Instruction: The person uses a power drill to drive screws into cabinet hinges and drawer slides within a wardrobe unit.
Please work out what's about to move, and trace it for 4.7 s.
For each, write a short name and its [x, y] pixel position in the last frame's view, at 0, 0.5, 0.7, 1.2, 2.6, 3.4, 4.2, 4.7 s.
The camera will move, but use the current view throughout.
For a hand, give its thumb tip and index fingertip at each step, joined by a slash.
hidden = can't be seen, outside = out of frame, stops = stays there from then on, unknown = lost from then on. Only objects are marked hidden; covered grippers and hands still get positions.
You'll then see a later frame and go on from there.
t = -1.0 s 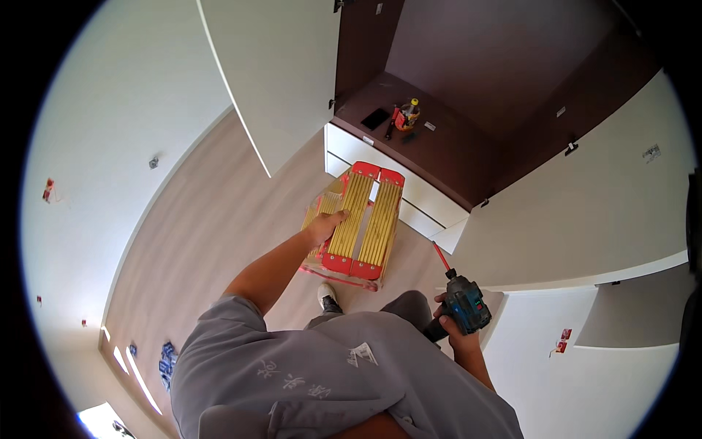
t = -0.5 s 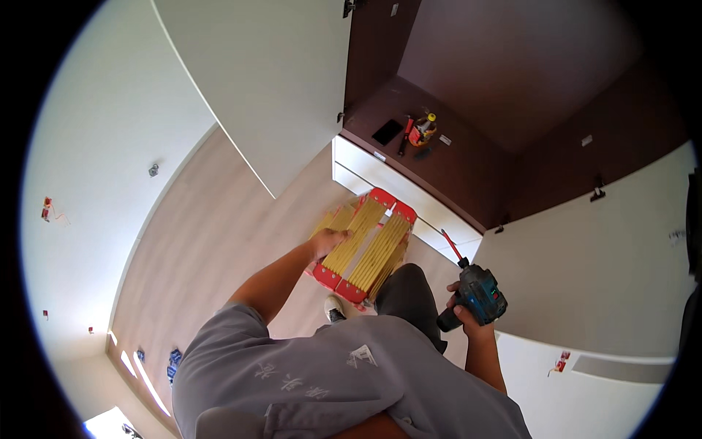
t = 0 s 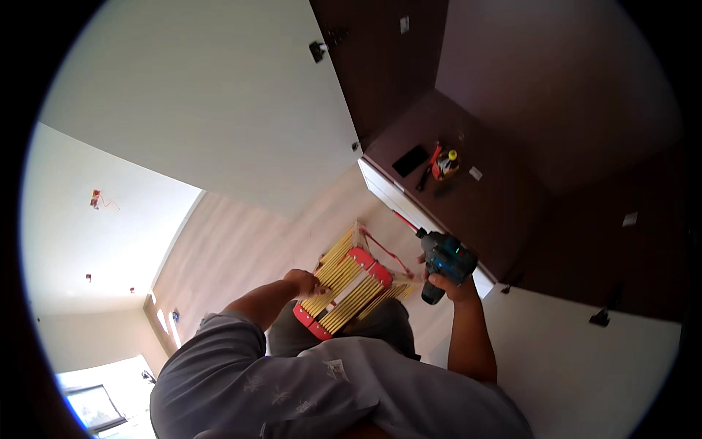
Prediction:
teal and black cordless drill: [445, 258] [424, 233] [413, 221] [375, 228] hidden hidden hidden hidden
yellow and red stepladder: [343, 292] [343, 274] [343, 274] [343, 274] hidden hidden hidden hidden
left hand: [325, 292]/[313, 289] [327, 223]/[335, 222] [334, 210]/[341, 207] [314, 165]/[322, 167] [232, 95]/[249, 90] [195, 117]/[211, 114] [190, 117]/[196, 123] [236, 116]/[252, 110]
right hand: [431, 279]/[430, 248] [413, 260]/[408, 225] [402, 249]/[396, 214] [350, 261]/[361, 219] unknown

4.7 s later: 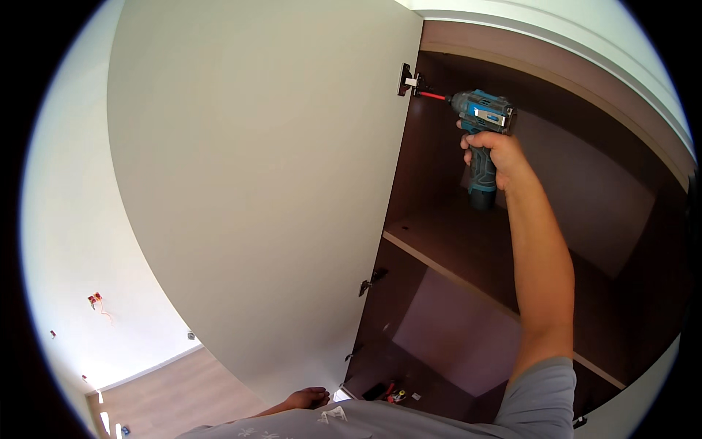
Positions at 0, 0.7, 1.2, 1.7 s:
left hand: [321, 394]/[325, 391] [327, 405]/[328, 401] [328, 401]/[331, 397] [336, 392]/[340, 388]

